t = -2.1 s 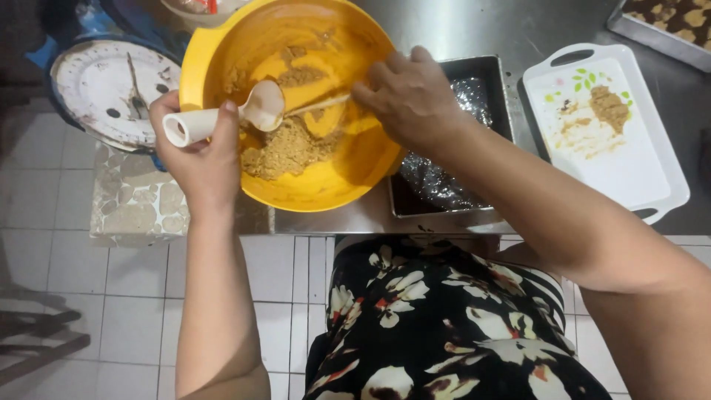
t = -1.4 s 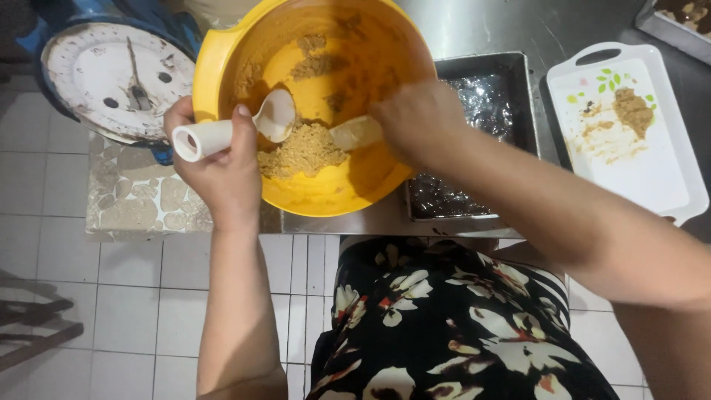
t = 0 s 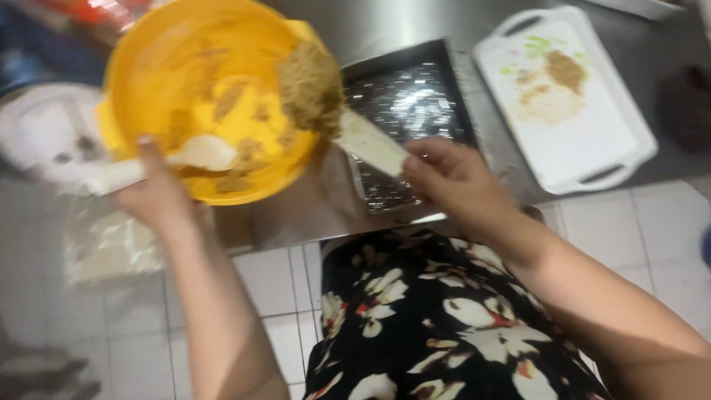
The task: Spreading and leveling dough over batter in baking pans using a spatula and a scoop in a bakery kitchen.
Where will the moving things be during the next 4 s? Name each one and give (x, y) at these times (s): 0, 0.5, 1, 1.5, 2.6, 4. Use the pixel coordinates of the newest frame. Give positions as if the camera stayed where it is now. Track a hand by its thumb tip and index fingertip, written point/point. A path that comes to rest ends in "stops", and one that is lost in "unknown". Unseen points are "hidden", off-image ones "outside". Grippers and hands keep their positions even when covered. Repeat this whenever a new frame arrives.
yellow mixing bowl: (217, 100) (217, 92) (230, 92) stops
white plastic spoon: (161, 164) (180, 153) stops
cream plastic spatula: (372, 144) (595, 112) (591, 128) (594, 137) (604, 126) (576, 137)
white tray with handles: (564, 100) (564, 100) (564, 100) (541, 122) (519, 133) (522, 131)
metal pan of plain chocolate batter: (411, 128) (411, 128) (412, 102) (409, 92) stops
lump of tan dough: (310, 89) (568, 79) (576, 95) (568, 104) (547, 118) (543, 116)
left hand: (146, 136)/(126, 137) (161, 142)/(97, 181) (429, 185)/(422, 123) (533, 216)/(534, 211) (466, 206)/(476, 203) (493, 210)/(509, 205)
right hand: (409, 164)/(397, 155) (596, 162)/(607, 123) (607, 165)/(603, 142) (610, 173)/(599, 157) (611, 167)/(607, 145) (594, 161)/(592, 145)

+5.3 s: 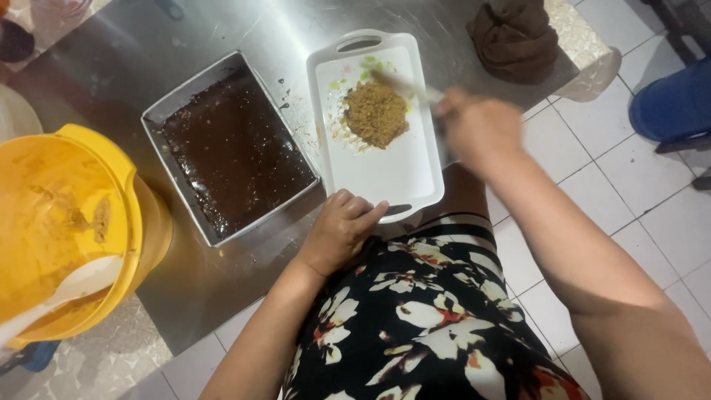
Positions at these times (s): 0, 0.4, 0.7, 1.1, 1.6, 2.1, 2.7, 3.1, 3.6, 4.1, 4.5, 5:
cream plastic spatula: (422, 92) (402, 105) (424, 96) (454, 105) (463, 90) (483, 120) (416, 123) (438, 96) (436, 104) (423, 103) (406, 124) (401, 136)
white tray with handles: (374, 127) (375, 129) (378, 118) (414, 106) (413, 105) (428, 114) (392, 101) (390, 100) (391, 101) (387, 103) (376, 105) (378, 112)
lump of tan dough: (375, 112) (375, 117) (374, 108) (401, 97) (397, 95) (412, 119) (381, 115) (380, 113) (380, 113) (380, 117) (364, 118) (364, 125)
left hand: (374, 220)/(388, 208) (376, 221)/(388, 209) (401, 207)/(410, 194) (365, 157)/(365, 146) (369, 150)/(366, 152) (391, 172)/(391, 161) (383, 196)/(384, 193) (379, 198)/(387, 188) (359, 196)/(387, 191) (383, 193)/(390, 189) (376, 191)/(385, 183) (375, 194)/(386, 188)
right hand: (439, 116)/(445, 120) (434, 120)/(434, 119) (440, 108)/(443, 112) (473, 149)/(477, 150) (479, 133)/(481, 134) (494, 166)/(498, 166) (437, 163)/(443, 159) (482, 130)/(468, 121) (489, 111)/(470, 112) (440, 153)/(436, 122) (423, 173)/(418, 145) (417, 175)/(416, 139)

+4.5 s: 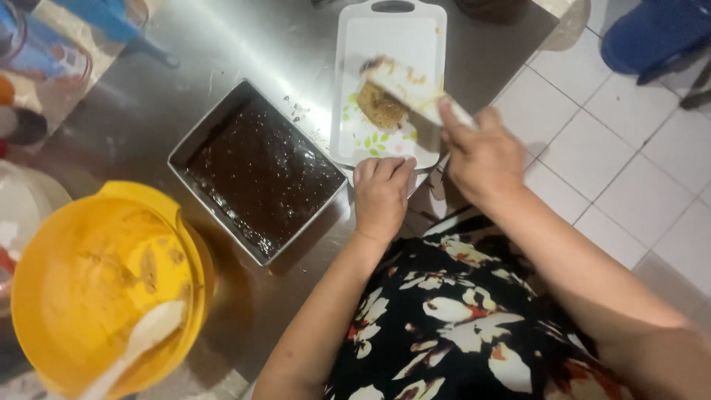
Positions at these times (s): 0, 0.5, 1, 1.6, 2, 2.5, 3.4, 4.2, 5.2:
cream plastic spatula: (422, 100) (422, 111) (424, 101) (411, 107) (402, 106) (410, 83) (419, 91) (427, 88) (467, 99)
white tray with handles: (389, 91) (391, 95) (401, 97) (398, 94) (398, 91) (397, 92) (397, 96) (399, 95) (426, 133)
lump of tan dough: (382, 104) (385, 110) (396, 108) (397, 105) (394, 102) (393, 104) (395, 106) (395, 106) (413, 122)
left hand: (408, 171)/(414, 162) (407, 175)/(415, 166) (407, 188)/(410, 180) (422, 179)/(408, 172) (421, 178)/(408, 172) (423, 178)/(407, 170) (423, 177)/(406, 172) (424, 177)/(421, 175) (402, 175)/(381, 148)
right hand: (450, 142)/(438, 117) (447, 143)/(437, 111) (451, 132)/(441, 108) (441, 143)/(437, 123) (426, 164)/(419, 113) (444, 138)/(431, 92) (452, 131)/(440, 92) (458, 127)/(449, 89) (497, 128)/(488, 113)

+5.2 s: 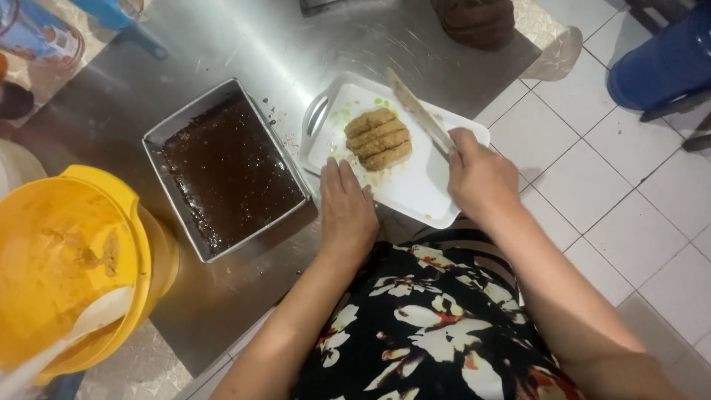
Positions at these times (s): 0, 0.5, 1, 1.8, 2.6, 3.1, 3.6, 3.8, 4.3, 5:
cream plastic spatula: (428, 122) (410, 134) (395, 136) (383, 132) (399, 135) (397, 170) (412, 141) (417, 141) (432, 154) (371, 142)
left hand: (362, 189)/(343, 161) (376, 153)/(342, 128) (370, 151)/(351, 102) (347, 118)/(347, 86) (319, 109)/(344, 89) (306, 96)/(321, 77) (272, 27)/outside outside (359, 195)/(356, 175) (345, 147)/(330, 109)
right hand: (453, 155)/(449, 138) (436, 171)/(433, 153) (415, 180)/(414, 159) (411, 184)/(400, 140) (423, 181)/(416, 143) (455, 216)/(425, 180) (444, 187)/(436, 151) (449, 185)/(450, 158) (440, 193)/(444, 168) (400, 177)/(387, 141)

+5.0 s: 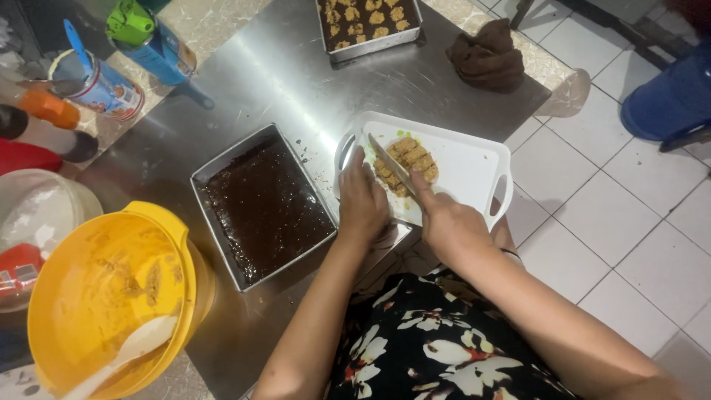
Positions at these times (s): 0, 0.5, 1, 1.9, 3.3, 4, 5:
cream plastic spatula: (402, 178) (395, 181) (411, 170) (425, 156) (433, 157) (429, 160) (468, 167)
white tray with handles: (423, 176) (424, 179) (424, 175) (425, 176) (423, 174) (425, 174) (400, 147)
left hand: (375, 183)/(361, 150) (373, 181)/(361, 148) (368, 187)/(360, 148) (368, 187)/(364, 149) (373, 186)/(363, 148) (373, 185)/(365, 152) (411, 222)/(402, 220)
right hand: (430, 209)/(416, 177) (427, 226)/(410, 187) (438, 205)/(428, 171) (454, 190)/(443, 156) (463, 193)/(451, 163) (460, 198)/(445, 167) (458, 227)/(454, 163)

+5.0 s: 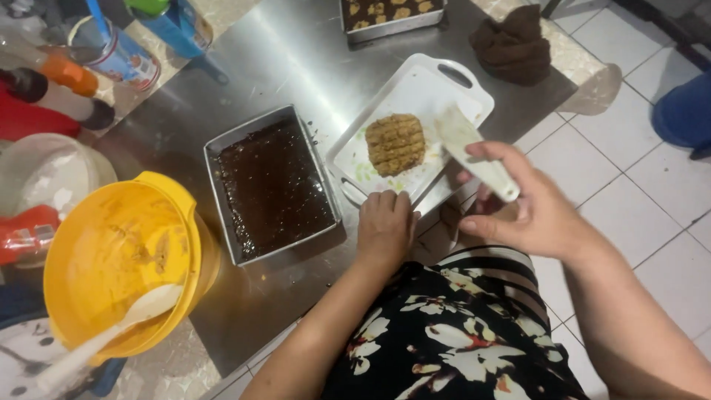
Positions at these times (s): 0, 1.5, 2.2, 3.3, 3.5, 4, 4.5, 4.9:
cream plastic spatula: (478, 158) (446, 164) (369, 200) (308, 194) (409, 145) (464, 179) (448, 162) (458, 168)
small piece of tan dough: hidden (381, 170) (254, 234) (253, 241) (253, 239) (257, 235) stops
left hand: (415, 211)/(407, 208) (392, 183)/(378, 168) (250, 238)/(256, 232) (246, 258)/(242, 241) (248, 253)/(237, 236) (380, 217)/(379, 193) (394, 197)/(382, 166) (392, 199)/(382, 168)
right hand: (462, 219)/(463, 153) (470, 148)/(454, 147) (392, 184)/(382, 181) (332, 172)/(323, 166) (435, 147)/(437, 134) (479, 173)/(473, 166) (463, 152)/(456, 151) (477, 153)/(468, 154)

